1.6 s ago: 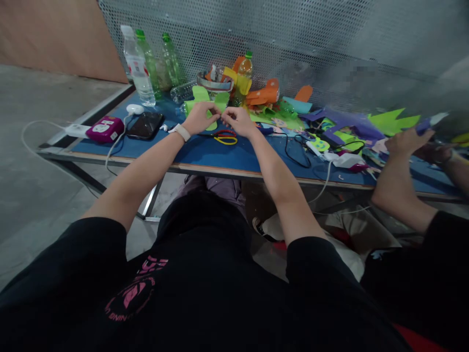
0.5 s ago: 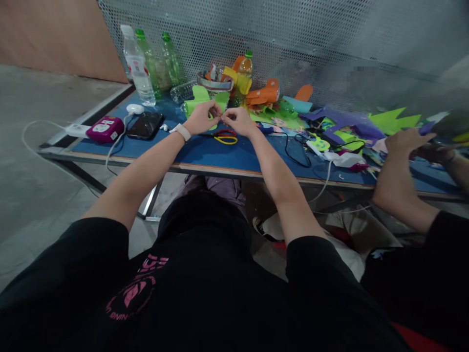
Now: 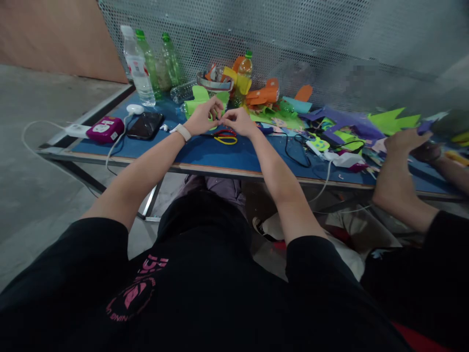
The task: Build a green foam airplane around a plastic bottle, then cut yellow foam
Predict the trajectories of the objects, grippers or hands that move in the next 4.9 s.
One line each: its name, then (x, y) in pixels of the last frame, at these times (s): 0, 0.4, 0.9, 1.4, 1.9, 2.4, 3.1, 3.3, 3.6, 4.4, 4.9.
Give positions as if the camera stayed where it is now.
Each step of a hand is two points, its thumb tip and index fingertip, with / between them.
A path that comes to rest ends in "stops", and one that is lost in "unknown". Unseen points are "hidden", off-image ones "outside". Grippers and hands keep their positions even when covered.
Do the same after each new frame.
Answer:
left hand: (232, 124)/(227, 111) (229, 123)/(225, 111) (233, 119)/(227, 107) (230, 118)/(226, 108) (229, 117)/(221, 109) (224, 121)/(218, 110) (227, 119)/(218, 108) (226, 121)/(216, 111) (221, 118)/(214, 111) (218, 86)/(196, 97) (200, 80)/(189, 96)
right hand: (209, 120)/(221, 124) (209, 119)/(221, 123) (212, 115)/(222, 122) (210, 117)/(222, 122) (210, 119)/(220, 121) (211, 119)/(221, 121) (209, 121)/(217, 117) (210, 118)/(219, 118) (281, 83)/(265, 97) (246, 89)/(248, 104) (222, 112)/(231, 115)

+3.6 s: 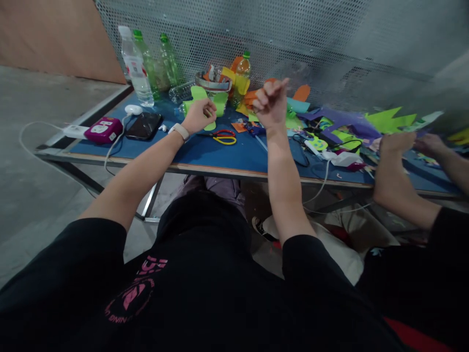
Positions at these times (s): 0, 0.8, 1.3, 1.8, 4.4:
green foam bottle airplane: (207, 104) (207, 104) (207, 104) (208, 108) (180, 103)
yellow and red scissors: (220, 136) (220, 136) (220, 136) (221, 137) (252, 116)
left hand: (220, 118)/(213, 112) (217, 87)/(194, 98) (199, 80)/(188, 96) (207, 108)/(202, 108) (201, 115)/(209, 106)
right hand: (279, 84)/(264, 98) (245, 89)/(247, 104) (221, 112)/(230, 116) (216, 134)/(223, 130) (256, 123)/(258, 119)

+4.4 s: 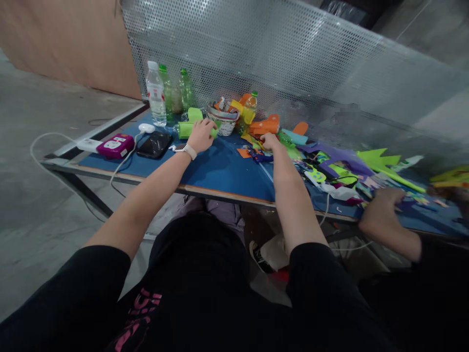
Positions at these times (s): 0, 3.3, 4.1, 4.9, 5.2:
yellow and red scissors: (255, 143) hidden (232, 163) (240, 152) (252, 140)
large green foam sheet: (290, 148) hidden (219, 116) (203, 107) (201, 106)
peach and blue foam scrap: hidden hidden hidden (242, 161) (242, 151)
left hand: (208, 137)/(217, 130) (215, 137)/(220, 134) (212, 104)/(218, 115) (195, 101)/(204, 103) (194, 96)/(203, 103)

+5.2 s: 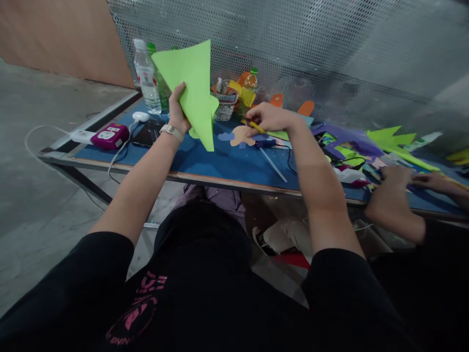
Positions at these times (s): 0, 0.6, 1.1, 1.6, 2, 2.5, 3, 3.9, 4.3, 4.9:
yellow and red scissors: (251, 124) (303, 115) (270, 73) (249, 108) (277, 104) (279, 108) (269, 111) (251, 116) (251, 115) (242, 119)
large green foam sheet: (191, 86) (196, 91) (200, 90) (221, 89) (245, 83) (235, 98) (220, 89) (207, 79) (202, 74) (176, 75)
peach and blue foam scrap: (240, 136) (287, 120) stops
left hand: (186, 78)/(197, 86) (187, 85)/(198, 88) (193, 86)/(200, 88) (218, 87)/(210, 88) (207, 90)/(203, 96) (214, 111)/(206, 99) (192, 74)/(186, 90) (232, 119)/(225, 121) (229, 115)/(222, 123) (218, 86)/(217, 118)
right hand: (239, 140)/(257, 125) (290, 109)/(295, 116) (253, 69)/(252, 91) (229, 97)/(239, 109) (270, 90)/(266, 108) (264, 89)/(263, 107) unknown

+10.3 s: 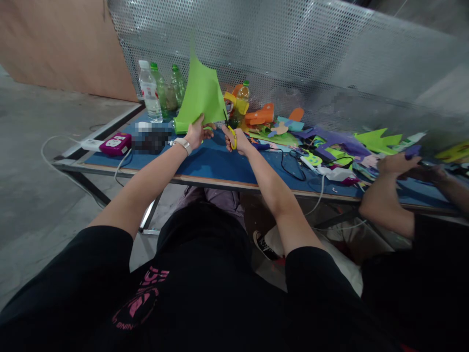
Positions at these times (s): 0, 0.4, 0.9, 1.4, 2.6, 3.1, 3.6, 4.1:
large green foam sheet: (200, 95) (209, 96) (218, 96) (197, 85) (195, 111) (194, 104) (189, 118) (190, 118)
left hand: (202, 100)/(211, 116) (204, 99)/(210, 115) (207, 106)/(214, 117) (206, 109)/(215, 119) (211, 111)/(214, 118) (208, 101)/(211, 115) (212, 115)/(215, 118) (214, 113)/(215, 119)

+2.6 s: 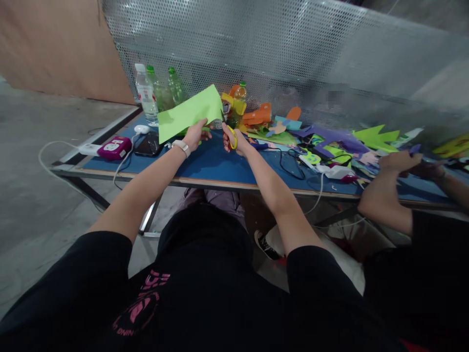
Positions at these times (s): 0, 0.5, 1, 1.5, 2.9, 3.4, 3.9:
left hand: (208, 113)/(211, 120) (205, 103)/(209, 116) (210, 116)/(213, 119) (212, 114)/(213, 120) unknown

